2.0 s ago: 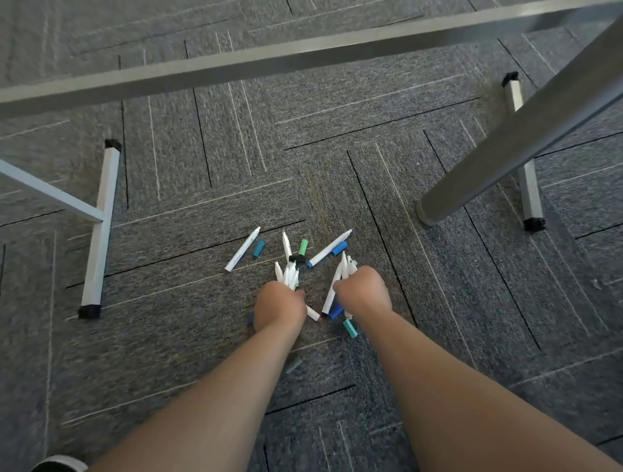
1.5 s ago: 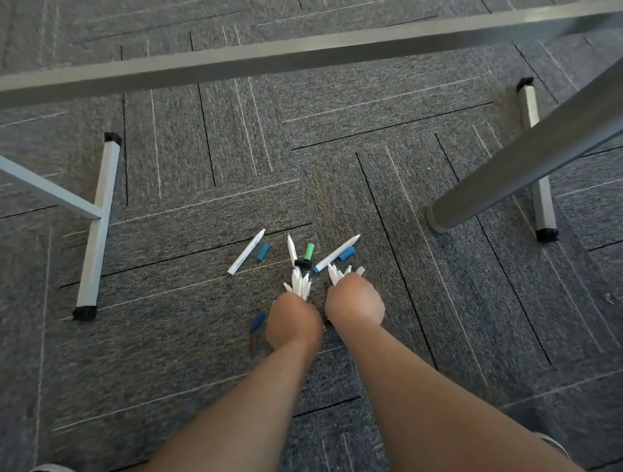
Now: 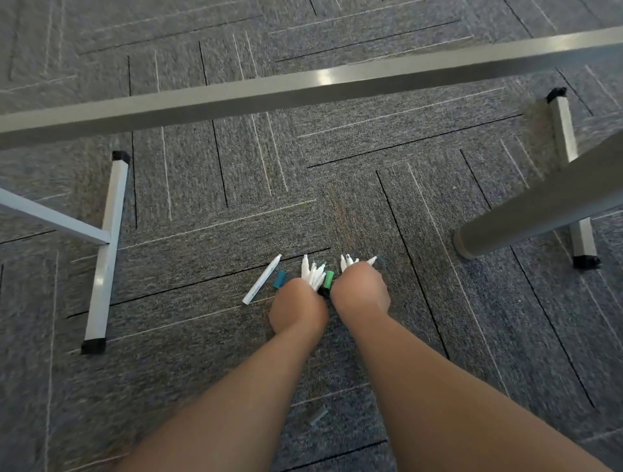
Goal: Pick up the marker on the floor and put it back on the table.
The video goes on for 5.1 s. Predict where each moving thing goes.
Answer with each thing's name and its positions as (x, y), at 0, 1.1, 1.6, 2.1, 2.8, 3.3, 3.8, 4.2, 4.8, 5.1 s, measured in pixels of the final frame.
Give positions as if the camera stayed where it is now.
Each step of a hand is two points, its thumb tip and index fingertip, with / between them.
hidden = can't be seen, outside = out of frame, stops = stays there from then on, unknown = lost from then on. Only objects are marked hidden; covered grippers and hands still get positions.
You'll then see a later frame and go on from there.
bunch of white markers: (313, 276) (263, 263) (253, 260) (179, 213) hidden hidden hidden hidden hidden hidden
bunch of white markers: (349, 265) (288, 261) (287, 257) (349, 153) hidden hidden hidden hidden hidden hidden
left hand: (307, 295)/(306, 298) (252, 280)/(253, 273) (264, 281)/(251, 283) (250, 252)/(247, 263) unknown
right hand: (349, 281)/(346, 287) (285, 279)/(290, 286) (284, 274)/(289, 281) (317, 209)/(329, 235) unknown

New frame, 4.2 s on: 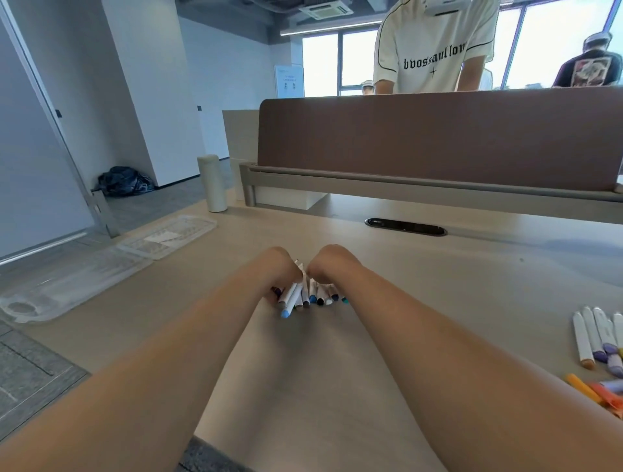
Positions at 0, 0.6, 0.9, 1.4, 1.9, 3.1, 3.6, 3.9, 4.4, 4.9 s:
bunch of white markers: (292, 293) (300, 293) (295, 300) (280, 306) hidden hidden hidden hidden hidden hidden
bunch of white markers: (322, 290) (329, 297) (325, 306) (314, 308) hidden hidden hidden hidden hidden hidden
left hand: (298, 277)/(292, 279) (289, 284)/(285, 290) (291, 282)/(281, 292) (107, 338)/(121, 349) outside outside outside outside outside outside
right hand: (321, 272)/(323, 281) (336, 281)/(336, 290) (325, 288)/(322, 291) (145, 323)/(156, 335) outside outside outside outside outside outside

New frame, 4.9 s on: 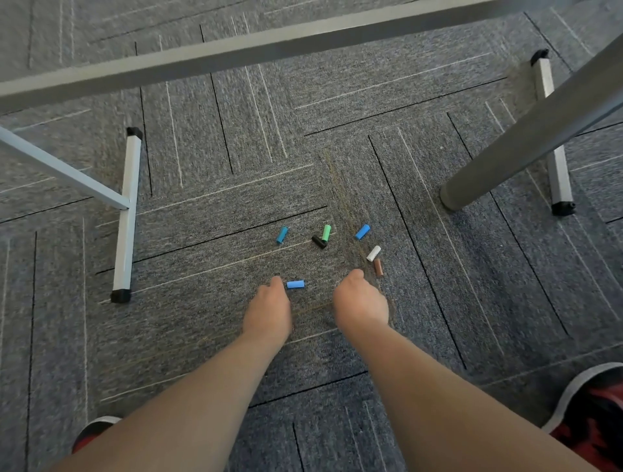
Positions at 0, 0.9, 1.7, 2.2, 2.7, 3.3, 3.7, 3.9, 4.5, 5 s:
teal marker cap: (282, 235) (282, 235) (282, 235) (282, 235) (282, 235) (282, 235) (286, 233) (289, 232) (291, 226) (294, 221)
light green marker cap: (326, 232) (326, 232) (326, 232) (326, 232) (326, 232) (326, 232) hidden hidden hidden (323, 210)
black marker cap: (318, 241) (318, 241) (318, 241) hidden hidden (329, 242) (284, 220) (286, 222) (292, 228) (287, 218)
left hand: (279, 301)/(280, 291) (294, 291)/(299, 274) (328, 249)/(327, 256) (323, 235)/(321, 241) (317, 241)/(315, 233) (323, 244)/(321, 243) (277, 232)/(277, 233) (273, 237)/(274, 235) (282, 238)/(286, 240) (293, 221)/(287, 229)
right hand: (355, 296)/(357, 283) (350, 254)/(360, 265) (385, 263)/(390, 261) (381, 255)/(385, 251) (367, 230)/(375, 227) (354, 230)/(358, 233) (333, 230)/(329, 233) (337, 235)/(333, 234) (334, 239)/(326, 244) (318, 214)/(324, 225)

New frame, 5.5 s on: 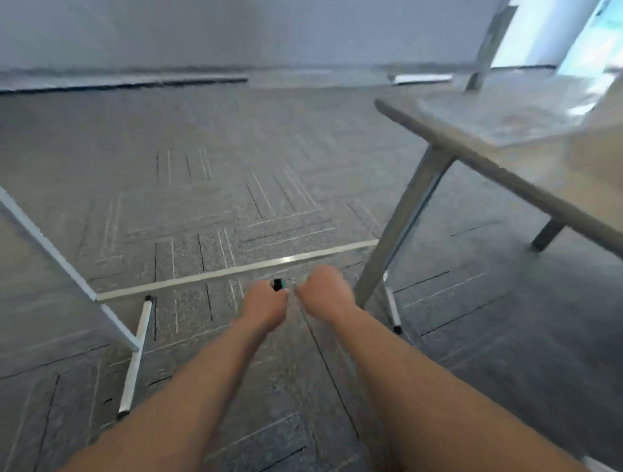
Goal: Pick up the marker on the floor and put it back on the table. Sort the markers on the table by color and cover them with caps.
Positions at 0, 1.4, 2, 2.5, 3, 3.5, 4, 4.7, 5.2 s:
black marker cap: (277, 284) outside hidden hidden hidden hidden hidden hidden hidden
left hand: (285, 291)/(281, 301) outside outside outside outside unknown

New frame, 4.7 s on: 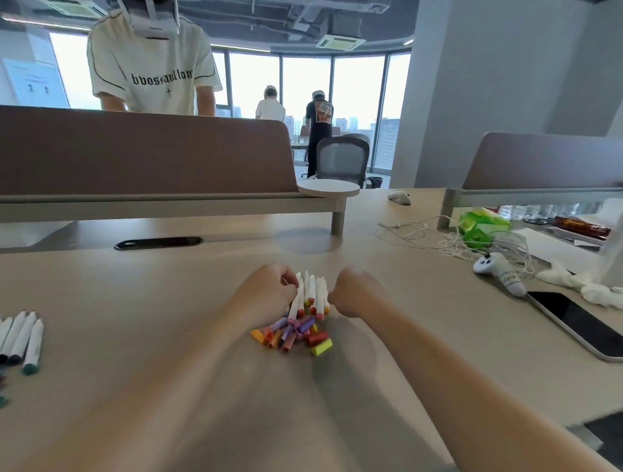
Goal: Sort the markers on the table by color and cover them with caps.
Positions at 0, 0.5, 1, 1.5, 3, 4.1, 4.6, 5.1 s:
white marker with pink end: hidden hidden hidden (324, 287) (331, 274) (234, 249) (222, 266) (225, 271)
pink marker cap: hidden hidden hidden hidden (307, 316) (222, 268) (212, 261) (216, 267)
left hand: (289, 285)/(299, 285) (289, 289)/(295, 292) (310, 326)/(303, 332) (296, 322)/(297, 332) (310, 323)/(311, 311) (223, 267)/(227, 267) (202, 264)/(212, 264) (207, 264)/(209, 262)
right hand: (336, 292)/(341, 291) (317, 297)/(327, 300) (330, 321)/(332, 321) (321, 301)/(330, 312) (330, 287)/(329, 289) (259, 267)/(252, 248) (247, 270)/(242, 284) (247, 274)/(243, 287)

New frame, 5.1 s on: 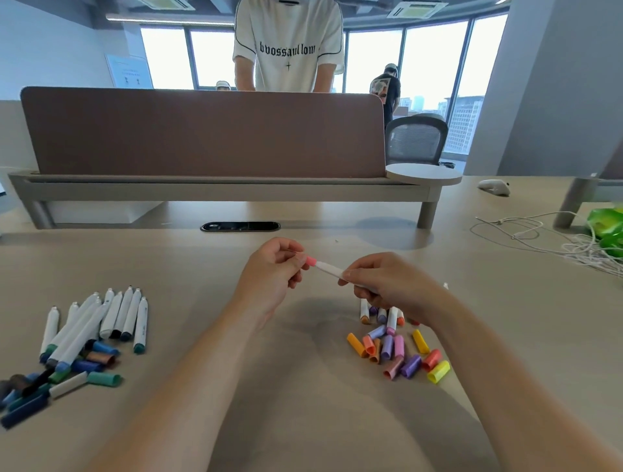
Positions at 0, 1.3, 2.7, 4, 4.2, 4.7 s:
white marker with pink end: (339, 273) (345, 309) stops
pink marker cap: (310, 261) hidden (331, 278) stops
white marker with orange end: hidden hidden (412, 301) (359, 320) (357, 315) (353, 289)
orange marker cap: (375, 350) (375, 350) (380, 345) (336, 278) (337, 276) (341, 257)
left hand: (299, 257)/(302, 254) (347, 268)/(357, 267) (388, 354)/(386, 334) (330, 273)/(330, 270) (326, 269)/(328, 267) (316, 265)/(325, 258)
right hand: (345, 272)/(339, 286) (396, 273)/(401, 279) (402, 294)/(407, 308) (348, 303)/(345, 315) (346, 295)/(343, 306) (345, 272)/(356, 284)

